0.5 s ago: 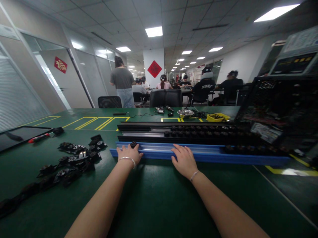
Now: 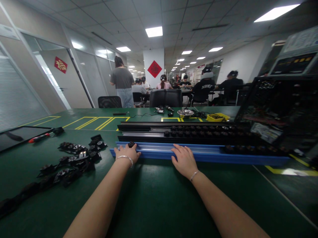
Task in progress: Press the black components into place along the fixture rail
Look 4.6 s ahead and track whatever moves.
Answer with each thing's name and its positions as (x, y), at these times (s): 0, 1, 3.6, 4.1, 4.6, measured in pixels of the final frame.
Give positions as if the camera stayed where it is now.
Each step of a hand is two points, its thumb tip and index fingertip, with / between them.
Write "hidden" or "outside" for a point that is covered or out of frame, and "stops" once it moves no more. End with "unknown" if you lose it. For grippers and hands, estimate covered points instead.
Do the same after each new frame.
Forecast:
small black component: (131, 144) (127, 144) (115, 143) (112, 143) hidden
left hand: (141, 152)/(136, 145) (136, 150)/(132, 145) (123, 146)/(119, 144) (120, 144)/(116, 143) unknown

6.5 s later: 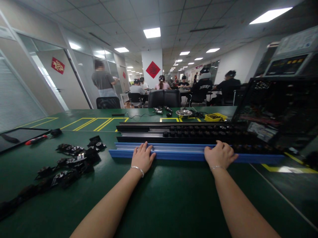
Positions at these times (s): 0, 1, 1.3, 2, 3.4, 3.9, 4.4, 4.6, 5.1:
small black component: hidden (212, 146) (211, 146) (207, 146) (200, 146) (196, 146) (192, 146) (191, 146) (189, 147)
right hand: (211, 148)/(217, 142) (208, 148)/(211, 142) (207, 147)/(209, 142) (205, 146)/(207, 142) (198, 146)/(197, 140) (196, 146)/(195, 141) (193, 147)/(191, 142) stops

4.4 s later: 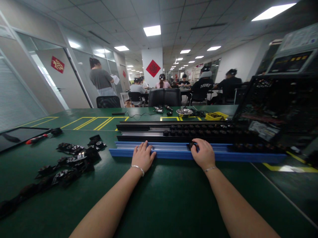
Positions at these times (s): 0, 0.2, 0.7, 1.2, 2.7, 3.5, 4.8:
small black component: (193, 145) (191, 146) (189, 146) (188, 146) (177, 146) (173, 146) (167, 146)
right hand: (194, 146)/(192, 141) (194, 147)/(191, 141) (193, 146)/(191, 142) (193, 145)/(192, 145) (183, 150)/(181, 150) (179, 153)/(176, 150) (173, 158)/(169, 149)

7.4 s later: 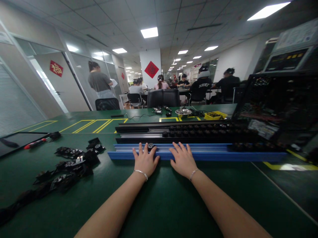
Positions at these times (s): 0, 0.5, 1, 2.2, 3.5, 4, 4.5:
small black component: (151, 146) (149, 146) (146, 146) (138, 146) (132, 146) (127, 145) hidden
left hand: (158, 156)/(156, 147) (157, 155)/(155, 146) (154, 152)/(151, 146) (148, 151)/(144, 147) (141, 149)/(137, 147) (136, 149)/(133, 147) unknown

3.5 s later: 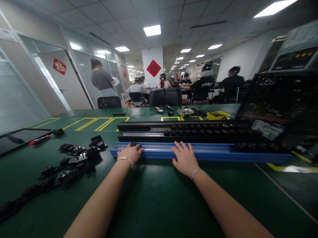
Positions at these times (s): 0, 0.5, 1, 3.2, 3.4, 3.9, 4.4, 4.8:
small black component: (134, 144) (129, 143) hidden (102, 144) hidden hidden hidden hidden

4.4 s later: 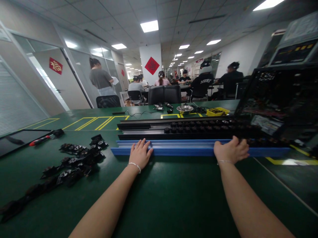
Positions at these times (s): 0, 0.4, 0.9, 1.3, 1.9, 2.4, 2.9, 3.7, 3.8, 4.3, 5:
small black component: hidden hidden hidden (228, 140) (224, 141) (221, 141) (218, 141) (212, 141) (211, 141) (209, 141) (205, 141)
right hand: (220, 142)/(233, 136) (220, 142)/(230, 136) (220, 142)/(229, 136) (219, 142)/(232, 137) (219, 142)/(229, 136) (216, 142)/(225, 136) (214, 141)/(221, 136) (208, 142)/(214, 135) (208, 142)/(215, 135) (206, 142)/(212, 134) (202, 142)/(206, 135)

